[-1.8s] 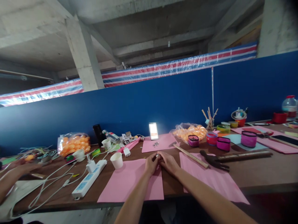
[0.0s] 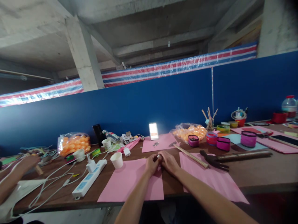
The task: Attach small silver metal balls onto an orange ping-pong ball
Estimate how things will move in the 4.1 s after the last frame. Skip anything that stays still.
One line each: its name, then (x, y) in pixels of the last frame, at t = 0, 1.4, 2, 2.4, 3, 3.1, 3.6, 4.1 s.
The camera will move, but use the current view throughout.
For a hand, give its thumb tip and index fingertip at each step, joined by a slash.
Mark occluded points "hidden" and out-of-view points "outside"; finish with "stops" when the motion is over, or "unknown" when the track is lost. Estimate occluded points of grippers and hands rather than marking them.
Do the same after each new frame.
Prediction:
left hand: (161, 158)/(161, 157) (159, 156)/(160, 154) (160, 156)/(160, 153) (160, 156)/(161, 154) (159, 157)/(159, 155) (159, 157)/(159, 155) (157, 151)/(158, 151) (155, 152)/(156, 152)
right hand: (163, 160)/(159, 156) (163, 160)/(158, 152) (163, 159)/(157, 153) (162, 159)/(160, 155) (163, 161)/(159, 153) (162, 161)/(159, 152) (160, 160)/(159, 151) (159, 144)/(158, 142)

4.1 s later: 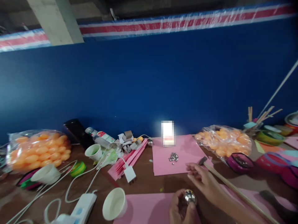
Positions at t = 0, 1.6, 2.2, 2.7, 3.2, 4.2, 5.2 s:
orange ping-pong ball with silver studs: (189, 197) (197, 201) (203, 209) (203, 212) (203, 212) (200, 205) (200, 204)
left hand: (192, 202)/(187, 190) (203, 208)/(195, 196) (209, 218)/(203, 205) (209, 220)/(202, 206) (209, 219)/(202, 206) (206, 217)/(194, 197) (204, 217)/(191, 192)
right hand: (190, 174)/(186, 166) (182, 161)/(177, 160) (182, 161)/(178, 161) (181, 160)/(177, 162) (181, 161)/(176, 162) (182, 160)/(177, 158) (191, 176)/(187, 175)

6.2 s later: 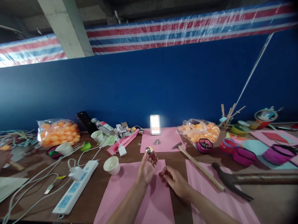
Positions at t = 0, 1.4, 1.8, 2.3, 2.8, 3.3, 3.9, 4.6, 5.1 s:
orange ping-pong ball with silver studs: (149, 151) (159, 156) (159, 157) stops
small silver metal stud: (160, 174) (164, 158) (163, 159) (162, 160) stops
left hand: (147, 153)/(151, 152) (159, 161)/(154, 151) (159, 162)/(154, 151) (159, 163)/(155, 152) (159, 163)/(155, 152) (159, 163)/(155, 152) stops
right hand: (164, 175)/(164, 175) (165, 158)/(165, 159) (165, 159)/(165, 160) (163, 161)/(164, 162) (164, 161)/(165, 164) (163, 161)/(165, 164) stops

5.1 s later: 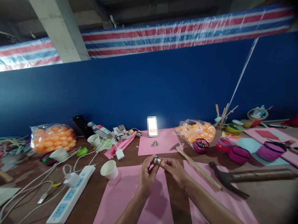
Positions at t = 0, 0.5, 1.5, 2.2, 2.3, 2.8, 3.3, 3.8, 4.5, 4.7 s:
orange ping-pong ball with silver studs: (157, 161) (157, 161) (157, 162) (157, 161) (157, 161) (154, 163) (150, 161) stops
small hammer with light wooden handle: (197, 167) (197, 167) (197, 167) (197, 167) (197, 167) (197, 167) (196, 165) (173, 171) stops
left hand: (157, 165)/(155, 155) (158, 166)/(155, 155) (157, 167)/(156, 157) (158, 166)/(155, 156) (157, 165)/(154, 156) (151, 162)/(152, 157) (153, 164)/(149, 156) (153, 164)/(150, 156) stops
right hand: (162, 163)/(161, 167) (163, 163)/(163, 169) (161, 164)/(163, 167) (161, 163)/(162, 164) (161, 163)/(162, 163) (165, 165)/(165, 161) (191, 160)/(187, 155) (175, 171)/(166, 161) (173, 172)/(164, 162) (173, 172)/(164, 162)

